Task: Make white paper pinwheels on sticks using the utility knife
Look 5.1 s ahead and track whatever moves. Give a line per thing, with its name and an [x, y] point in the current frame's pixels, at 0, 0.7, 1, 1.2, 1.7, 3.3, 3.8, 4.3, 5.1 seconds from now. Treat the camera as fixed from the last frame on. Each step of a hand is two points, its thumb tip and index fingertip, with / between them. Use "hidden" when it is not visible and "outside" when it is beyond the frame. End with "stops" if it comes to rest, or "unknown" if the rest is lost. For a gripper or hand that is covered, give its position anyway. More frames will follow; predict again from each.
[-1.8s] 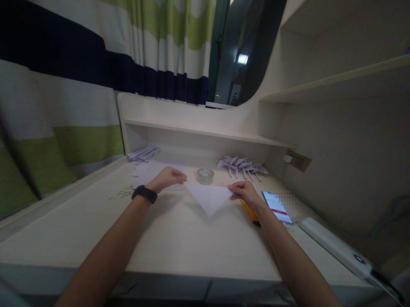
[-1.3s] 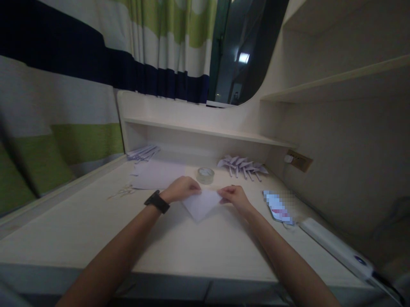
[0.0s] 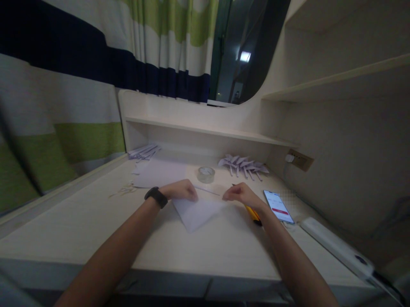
white paper square: [197, 211] [213, 217] [218, 209] [214, 209] [202, 209] [214, 182] [214, 185] [218, 184] [209, 185]
left hand: [197, 201]/[196, 203] [199, 206]/[195, 210] [189, 193]/[188, 196] [201, 186]/[199, 190] [199, 197]/[194, 200] [212, 199]/[214, 180] [214, 201]/[213, 180] [216, 192]/[216, 179] [204, 183]/[202, 179]
right hand: [225, 199]/[223, 201] [223, 206]/[224, 209] [229, 200]/[229, 203] [225, 201]/[226, 204] [231, 204]/[229, 206] unknown

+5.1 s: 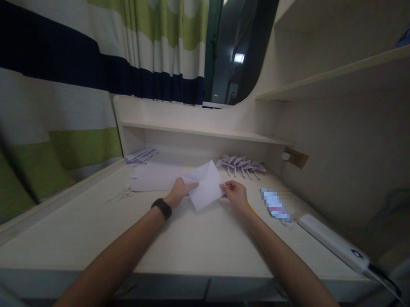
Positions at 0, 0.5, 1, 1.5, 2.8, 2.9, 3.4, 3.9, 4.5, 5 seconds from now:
white paper square: [206, 186] [208, 186] [206, 195] [209, 206] [205, 234] [206, 232] [195, 214] [204, 224] [221, 210] [216, 213]
left hand: [201, 184]/[199, 180] [198, 184]/[199, 182] [192, 188]/[197, 186] [194, 182]/[201, 190] [205, 216]/[201, 220] [206, 215]/[201, 219] [196, 202]/[190, 205] [205, 210]/[199, 213] [198, 195]/[194, 202] [201, 202]/[198, 208]
right hand: [220, 183]/[222, 187] [220, 189]/[220, 187] [227, 194]/[224, 189] [228, 197]/[226, 201] [210, 220]/[210, 222] [212, 218]/[212, 221] [229, 203]/[226, 207] [218, 214]/[222, 217] [233, 202]/[233, 202] [230, 204]/[230, 204]

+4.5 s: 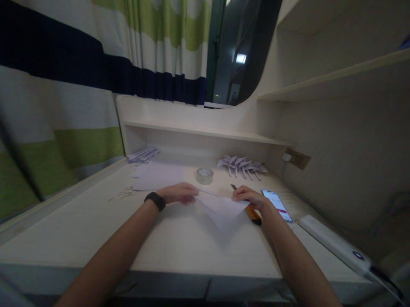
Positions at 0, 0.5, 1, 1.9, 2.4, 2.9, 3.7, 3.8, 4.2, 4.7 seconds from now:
white paper square: [222, 210] [218, 213] [225, 193] [203, 193] [200, 196] [208, 184] [210, 187] [210, 187] [209, 188] [207, 202]
left hand: [199, 194]/[195, 202] [202, 201]/[199, 208] [196, 184]/[197, 188] [202, 192]/[208, 185] [201, 187]/[204, 187] [197, 177]/[203, 182] [205, 192]/[204, 192] [205, 192]/[203, 193] [205, 193]/[204, 192] [206, 196]/[204, 177]
right hand: [234, 202]/[234, 202] [231, 204]/[231, 204] [238, 189]/[240, 192] [215, 195]/[216, 199] [216, 194]/[211, 191] unknown

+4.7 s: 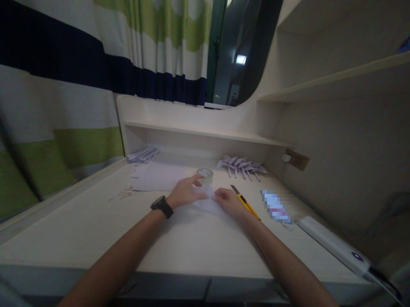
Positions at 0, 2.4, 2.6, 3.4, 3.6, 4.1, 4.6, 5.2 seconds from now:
white paper square: [208, 202] hidden [206, 213] [211, 219] [211, 220] [213, 221] stops
yellow utility knife: [247, 204] [230, 227] [228, 224] [245, 228] [244, 228] [239, 228] stops
right hand: [212, 198]/[214, 200] [237, 229]/[233, 227] [232, 230]/[225, 222] [227, 231]/[223, 231] [228, 231]/[223, 230] [231, 228]/[229, 226] stops

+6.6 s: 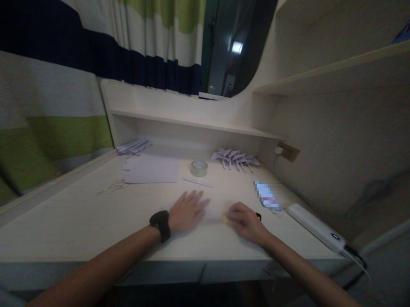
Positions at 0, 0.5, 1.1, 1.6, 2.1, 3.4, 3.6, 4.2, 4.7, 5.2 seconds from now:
white paper square: [211, 211] [207, 206] [204, 203] [193, 183] [198, 194] [202, 213] stops
yellow utility knife: [238, 219] [239, 214] [240, 204] [238, 204] [233, 209] [229, 212] [230, 213] [231, 214] [231, 216] [230, 217]
left hand: [205, 212]/[210, 201] [196, 219]/[201, 199] [199, 207]/[196, 213] [188, 178]/[188, 183] [194, 185]/[193, 192] [210, 221]/[217, 204] [208, 217]/[213, 203] [207, 213]/[210, 202] [209, 215]/[211, 201] [210, 216]/[211, 201]
right hand: [227, 221]/[223, 220] [229, 216]/[224, 211] [236, 205]/[233, 199] [235, 205]/[233, 198] [225, 208]/[223, 203] [219, 213]/[217, 212] [220, 214]/[217, 212] [222, 214]/[218, 212] [223, 216]/[219, 215] [221, 219]/[217, 215]

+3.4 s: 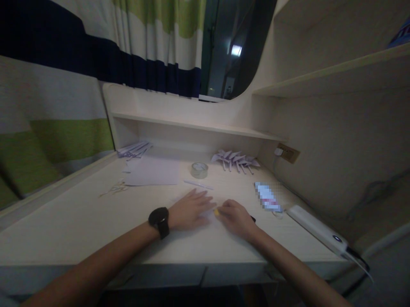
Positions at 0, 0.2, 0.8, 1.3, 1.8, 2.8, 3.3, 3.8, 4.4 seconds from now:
yellow utility knife: [229, 214] [231, 215] [232, 216] [232, 218] [230, 219] [234, 222] [234, 221] [233, 221] [230, 221]
left hand: [210, 223]/[218, 206] [208, 219]/[213, 205] [208, 215]/[210, 204] [209, 217]/[211, 203] [210, 219]/[212, 203] [208, 215]/[211, 203] [208, 214]/[210, 202] [201, 215]/[201, 201] unknown
right hand: [220, 215]/[217, 214] [221, 216]/[217, 214] [223, 216]/[219, 214] [223, 218]/[219, 217] [221, 221]/[218, 217] [220, 226]/[212, 223] [219, 229]/[212, 223] [219, 229]/[212, 222] [218, 222]/[214, 219]

